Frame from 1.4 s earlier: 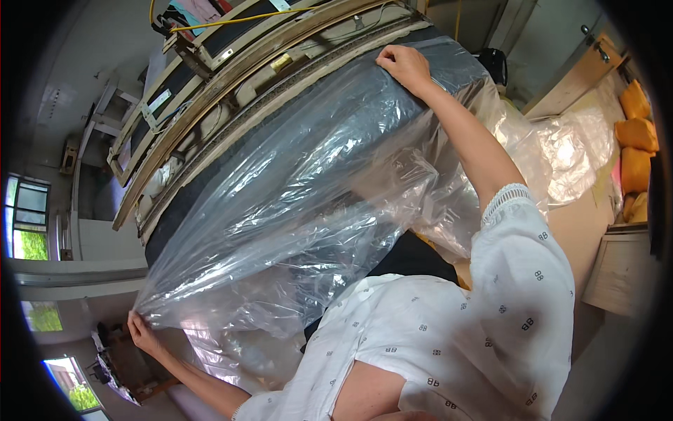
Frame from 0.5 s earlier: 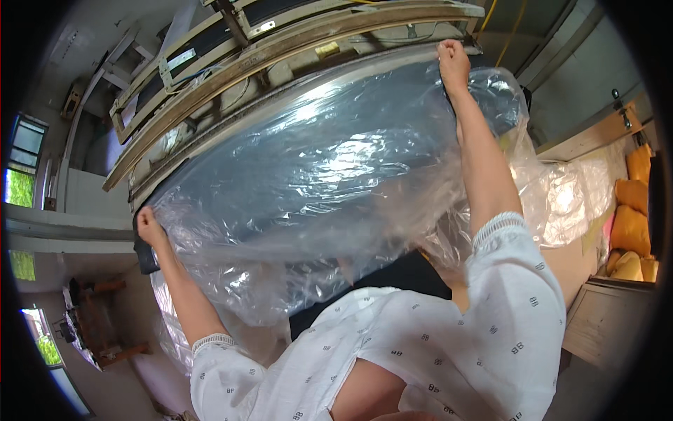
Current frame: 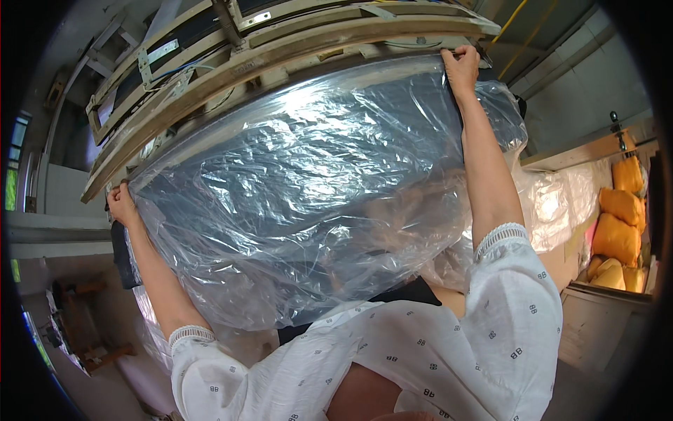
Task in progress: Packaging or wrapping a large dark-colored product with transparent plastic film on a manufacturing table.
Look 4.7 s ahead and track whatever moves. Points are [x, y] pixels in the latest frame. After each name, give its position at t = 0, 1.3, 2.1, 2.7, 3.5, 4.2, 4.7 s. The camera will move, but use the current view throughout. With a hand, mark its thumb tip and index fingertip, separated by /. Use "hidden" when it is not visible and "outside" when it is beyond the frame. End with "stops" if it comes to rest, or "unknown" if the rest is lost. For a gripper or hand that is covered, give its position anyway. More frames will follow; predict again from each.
large transparent plastic film sheet: [316, 189] [313, 229] [410, 233] [404, 244] [393, 214] [364, 184] [356, 191]
left hand: [122, 183]/[122, 189] [109, 333]/[107, 331] [414, 171]/[416, 163] [390, 158]/[390, 150] [117, 222]/[115, 223] [104, 266]/[102, 269] [94, 260]/[94, 262]
right hand: [445, 51]/[458, 51] [404, 130]/[404, 121] [457, 182]/[442, 165] [438, 172]/[434, 156] [558, 170]/[560, 167] [481, 91]/[486, 78] [485, 106]/[488, 90]

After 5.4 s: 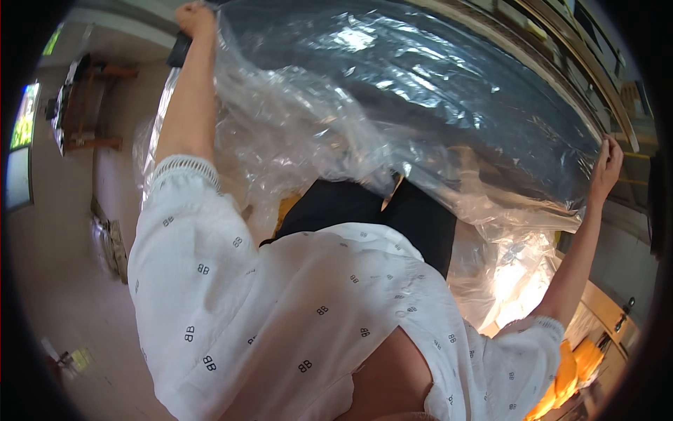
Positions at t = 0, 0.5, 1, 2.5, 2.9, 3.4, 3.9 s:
large transparent plastic film sheet: [384, 121] [370, 113] [382, 90] [435, 150] [436, 153] [460, 115] [407, 102]
left hand: [192, 4]/[186, 9] outside [210, 7]/[211, 7] [180, 28]/[175, 30] [135, 64]/[138, 60] [129, 35]/[138, 27] outside
right hand: [608, 143]/[606, 136] [391, 171]/[389, 165] [459, 202]/[472, 193] [584, 177]/[587, 176] [581, 168]/[584, 170] [643, 174]/[640, 165] [605, 154]/[606, 154]

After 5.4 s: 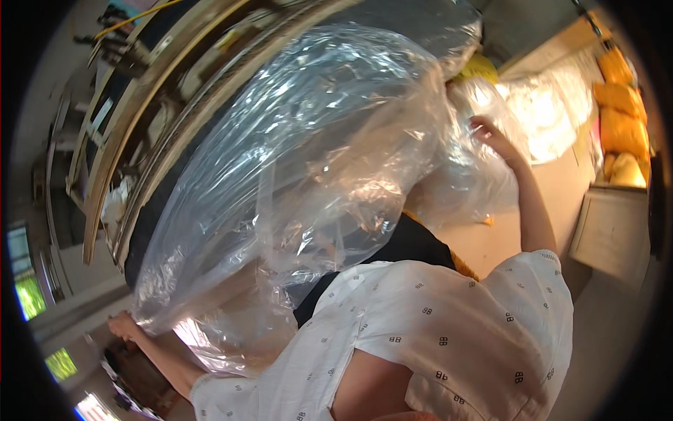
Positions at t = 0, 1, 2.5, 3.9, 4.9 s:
large transparent plastic film sheet: [294, 179] [313, 164] [264, 209] [259, 174] [318, 266]
left hand: [119, 311]/[113, 319] [165, 283]/[163, 285] [178, 342]/[178, 336] [123, 232]/[127, 235] [317, 218]/[308, 203]
right hand: [475, 137]/[472, 121] [398, 89]/[389, 64] [281, 27]/[283, 23] outside [344, 211]/[320, 206]

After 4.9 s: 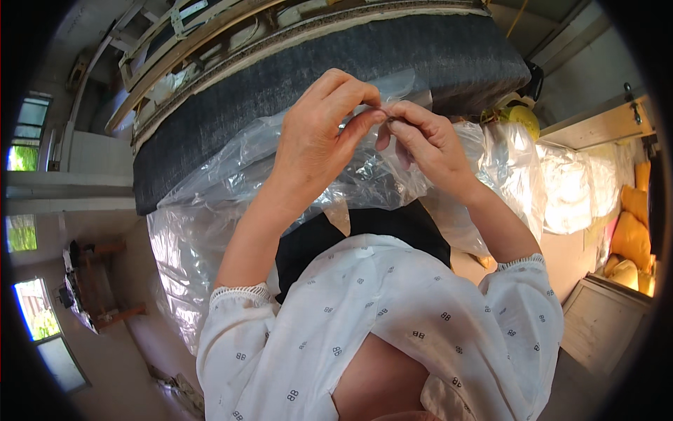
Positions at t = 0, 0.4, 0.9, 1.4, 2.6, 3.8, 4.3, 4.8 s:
large transparent plastic film sheet: [352, 168] [268, 195] [205, 265] [340, 161] [356, 134] [304, 136] [293, 144] [251, 188]
left hand: [374, 121]/[375, 101] [353, 174]/[354, 164] [120, 358]/[104, 349] [416, 246]/[415, 239] [123, 206]/[123, 206] [144, 150]/[144, 150] stops
right hand: [397, 128]/[378, 119] [367, 166]/[351, 147] [436, 105]/[429, 107] [562, 116]/[558, 117] [504, 49]/[505, 40] [500, 20]/[507, 18] [333, 194]/[329, 176] [371, 244]/[348, 235]

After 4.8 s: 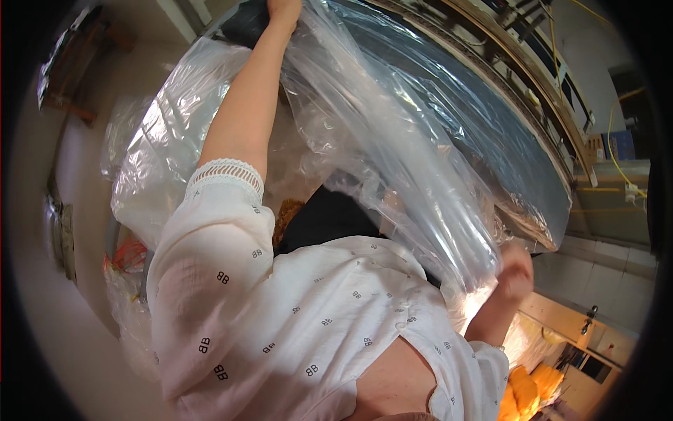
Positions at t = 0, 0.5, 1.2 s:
large transparent plastic film sheet: [415, 147] [404, 152] [436, 172]
right hand: [495, 277]/[482, 261] [434, 191]/[441, 181] [496, 254]/[495, 243]

